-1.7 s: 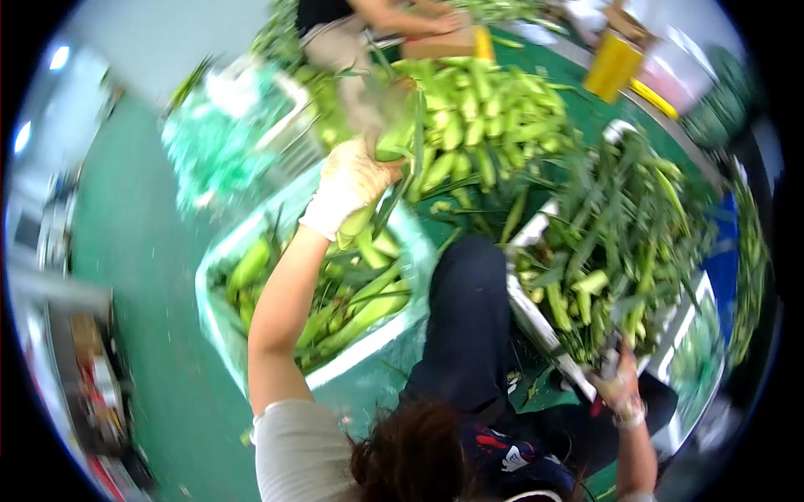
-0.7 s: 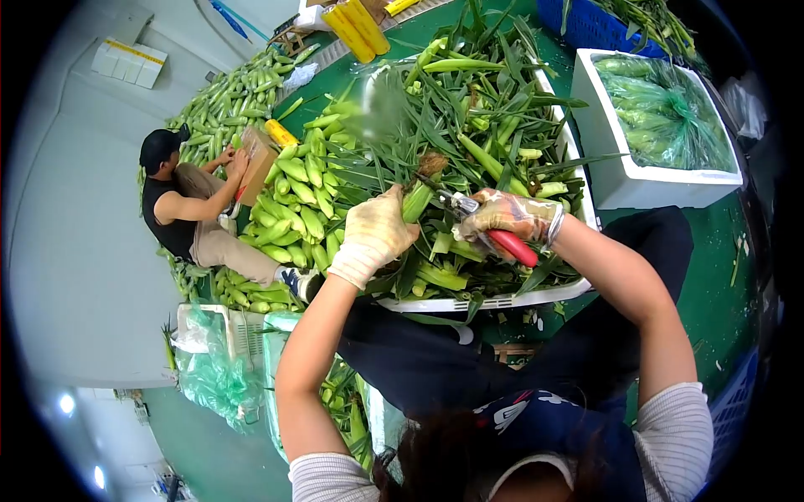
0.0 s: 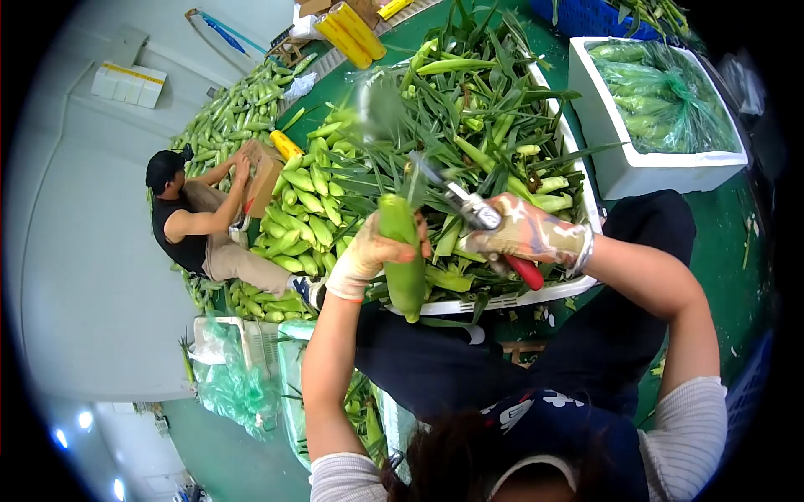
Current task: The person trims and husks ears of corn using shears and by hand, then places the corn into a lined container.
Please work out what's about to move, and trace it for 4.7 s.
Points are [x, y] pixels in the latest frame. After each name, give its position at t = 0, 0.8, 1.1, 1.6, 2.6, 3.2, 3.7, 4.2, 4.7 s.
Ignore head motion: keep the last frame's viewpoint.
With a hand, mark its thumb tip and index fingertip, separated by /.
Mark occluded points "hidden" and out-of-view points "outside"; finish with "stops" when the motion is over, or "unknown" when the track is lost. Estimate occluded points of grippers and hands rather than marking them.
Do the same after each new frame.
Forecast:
red-handled pruning shears: [485, 218] [475, 276] [419, 253] [492, 251] [529, 309] [436, 275] [498, 189] [442, 247] [465, 239]
ear of corn: [402, 255] [328, 217] [323, 245] [276, 241] hidden hidden hidden hidden hidden
ear of corn: hidden hidden hidden hidden [351, 351] [230, 298] [371, 195] [361, 212] [386, 219]
left hand: [412, 254]/[420, 219] [269, 233]/[281, 224] [275, 260]/[280, 248] [253, 253]/[262, 247] [341, 342]/[340, 356] [210, 283]/[203, 274] [294, 178]/[309, 179] [281, 231]/[301, 223] [336, 180]/[355, 176]
right hand: [468, 253]/[475, 250] [456, 298]/[465, 256] [400, 274]/[404, 256] [479, 270]/[482, 266] [511, 313]/[516, 302] [424, 308]/[413, 236] [497, 210]/[511, 170] [420, 265]/[432, 235] [434, 276]/[443, 232]

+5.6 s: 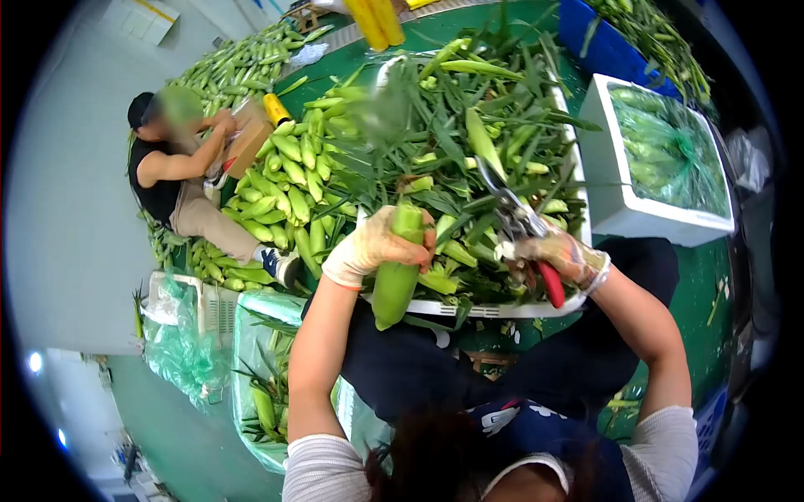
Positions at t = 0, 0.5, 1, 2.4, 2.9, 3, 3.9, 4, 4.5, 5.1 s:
red-handled pruning shears: [528, 228] [498, 239] [509, 251] [465, 246] [502, 218] [501, 231] [477, 252] [485, 251] [490, 224] [480, 119]
ear of corn: [398, 266] [259, 204] hidden hidden hidden hidden hidden hidden hidden hidden
ear of corn: hidden hidden hidden [389, 207] [419, 175] [417, 178] [393, 246] [398, 250] [422, 257] [336, 322]
left hand: [422, 259]/[422, 241] [228, 215]/[238, 210] [249, 319]/[251, 321] [395, 228]/[390, 183] [407, 209]/[408, 174] [389, 200]/[369, 181] [426, 238]/[419, 206] [433, 251]/[426, 214] [430, 292]/[444, 249] [304, 309]/[348, 271]
right hand: [508, 255]/[508, 247] [486, 258]/[484, 247] [491, 263]/[494, 249] [454, 263]/[472, 240] [467, 240]/[489, 206] [467, 248]/[490, 215] [460, 278]/[468, 225] [471, 274]/[469, 228] [454, 250]/[461, 229] [460, 126]/[476, 118]

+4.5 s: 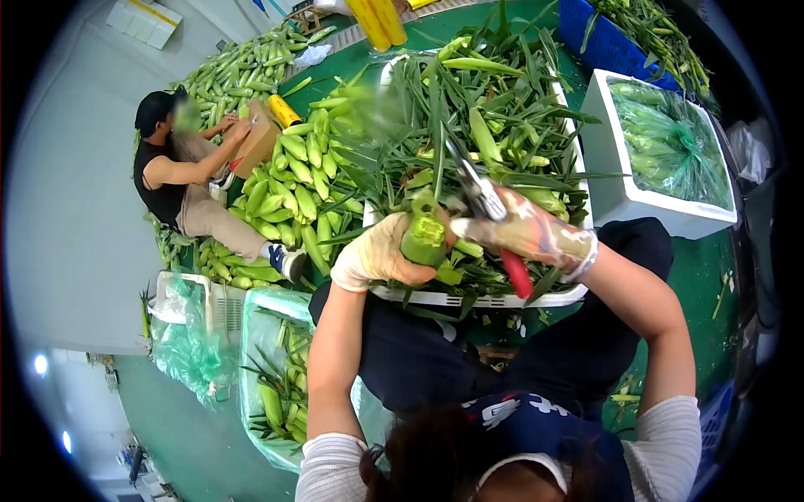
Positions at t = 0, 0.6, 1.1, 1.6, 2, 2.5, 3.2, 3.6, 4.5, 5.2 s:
red-handled pruning shears: [490, 211] [479, 112] [441, 328] [464, 266] [522, 271] [504, 300] [389, 284] [444, 239] [486, 224] [510, 204]
ear of corn: [425, 245] [342, 310] [345, 306] [288, 231] hidden hidden hidden hidden hidden hidden
ear of corn: [270, 404] [270, 404] [270, 404] [270, 404] [270, 404] [269, 403] [310, 269] [357, 260] [400, 215] [376, 218]
left hand: [433, 279]/[447, 238] [310, 296]/[353, 261] [288, 289]/[348, 232] [247, 221]/[262, 208] [214, 213]/[216, 202] [277, 409]/[264, 409] [313, 293]/[284, 262] [352, 278]/[338, 247] [369, 216]/[391, 182] [343, 190]/[358, 182]
right hand: [455, 236]/[462, 217] [460, 119]/[476, 111] [421, 355]/[437, 308] [443, 277]/[443, 270] [499, 258]/[497, 268] [482, 297]/[485, 283] [373, 307]/[383, 255] [428, 238]/[429, 248] [456, 243]/[466, 229] [491, 218]/[504, 202]

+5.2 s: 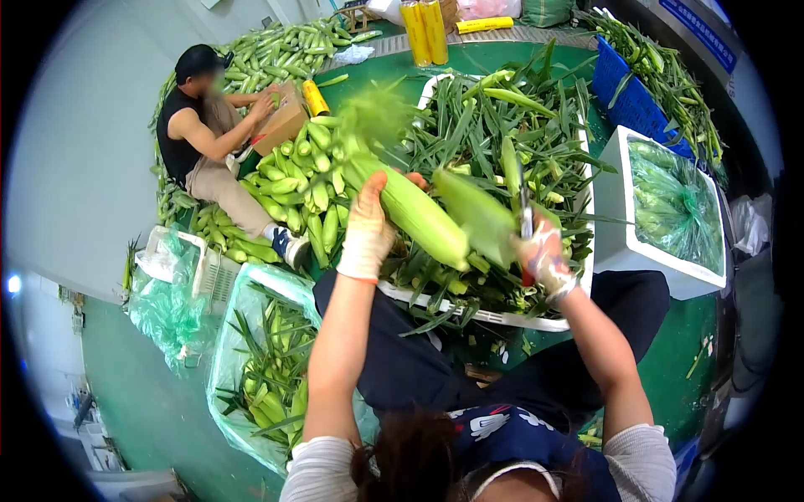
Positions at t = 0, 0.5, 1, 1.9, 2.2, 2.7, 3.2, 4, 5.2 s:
red-handled pruning shears: [526, 226] [489, 250] [522, 238] [507, 287] [491, 279] [500, 298] [326, 284] [507, 229] [531, 252]
ear of corn: [408, 211] [392, 229] [374, 203] hidden hidden hidden hidden hidden hidden
ear of corn: hidden hidden hidden hidden [275, 405] [252, 387] [271, 288] [369, 180] [419, 209]
left hand: [387, 177]/[398, 174] [433, 222]/[421, 203] [389, 194]/[385, 179] [243, 359]/[244, 366] [289, 406]/[292, 420] [264, 393]/[253, 399] [247, 286]/[258, 275] [289, 174]/[307, 169] [355, 169]/[370, 169]
right hand: [507, 235]/[521, 223] [470, 267]/[468, 224] [501, 256]/[503, 253] [487, 295]/[487, 268] [471, 304]/[466, 274] [480, 308]/[467, 278] [305, 311]/[319, 268] [470, 250]/[499, 212] [533, 255]/[539, 239]

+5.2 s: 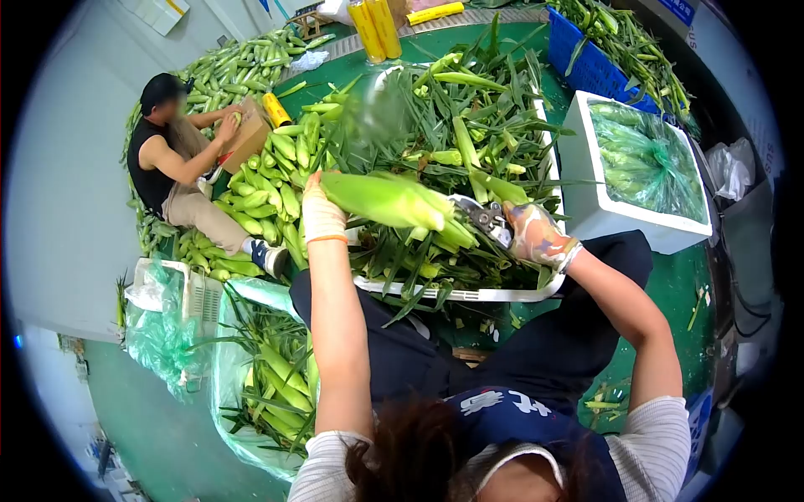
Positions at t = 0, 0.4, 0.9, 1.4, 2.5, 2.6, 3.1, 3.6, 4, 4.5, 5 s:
red-handled pruning shears: [496, 226] [492, 193] [511, 220] [479, 212] [489, 264] [469, 251] [488, 247] [449, 238] [413, 229] [409, 121] [424, 105]
ear of corn: [383, 201] [393, 185] [408, 216] [398, 200] [409, 253] [403, 258] [265, 201] hidden hidden hidden hidden
ear of corn: hidden hidden hidden hidden hidden hidden hidden [268, 366] [277, 358] [286, 382] hidden
left hand: [316, 171]/[330, 169] [326, 150]/[339, 153] [352, 152]/[364, 155] [355, 124]/[373, 135] [405, 274]/[434, 231] [399, 273]/[427, 238] [246, 210]/[251, 208] [242, 329]/[244, 333] [289, 358]/[282, 360] [283, 363]/[269, 367] [294, 333]/[283, 334]
right hand: [499, 229]/[503, 211] [471, 202]/[482, 189] [486, 240]/[493, 211] [452, 224]/[463, 195] [476, 297]/[465, 269] [458, 285]/[453, 269] [482, 270]/[483, 219] [512, 214]/[514, 175] [423, 249]/[417, 224] [415, 123]/[414, 100] [422, 115]/[428, 100]

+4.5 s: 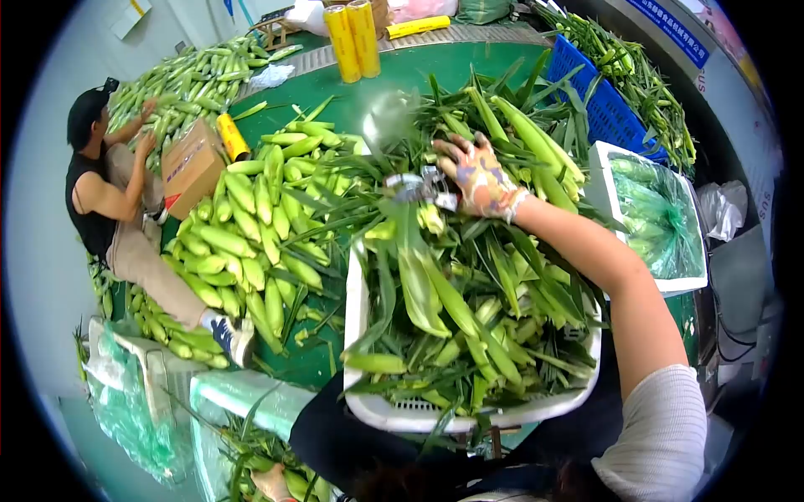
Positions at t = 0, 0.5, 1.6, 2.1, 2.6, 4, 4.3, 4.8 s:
red-handled pruning shears: [433, 192] [430, 151] [508, 167] [521, 156] [512, 408] [540, 363] [545, 342] [561, 371]
ear of corn: [286, 481] hidden [442, 160] [436, 158] [394, 307] [463, 340] [394, 344] [452, 407]
left hand: [279, 463]/[263, 464] [293, 447]/[278, 445] [458, 162]/[440, 150] [472, 120]/[437, 110] [313, 312]/[336, 293] [435, 322]/[410, 291] [405, 328]/[357, 287] [484, 423]/[458, 353]
right hand: [442, 197]/[442, 162] [428, 164]/[434, 144] [516, 162]/[518, 143] [537, 166]/[538, 144] [492, 431]/[489, 388] [513, 389]/[523, 352] [532, 362]/[561, 321] [546, 407]/[524, 374]

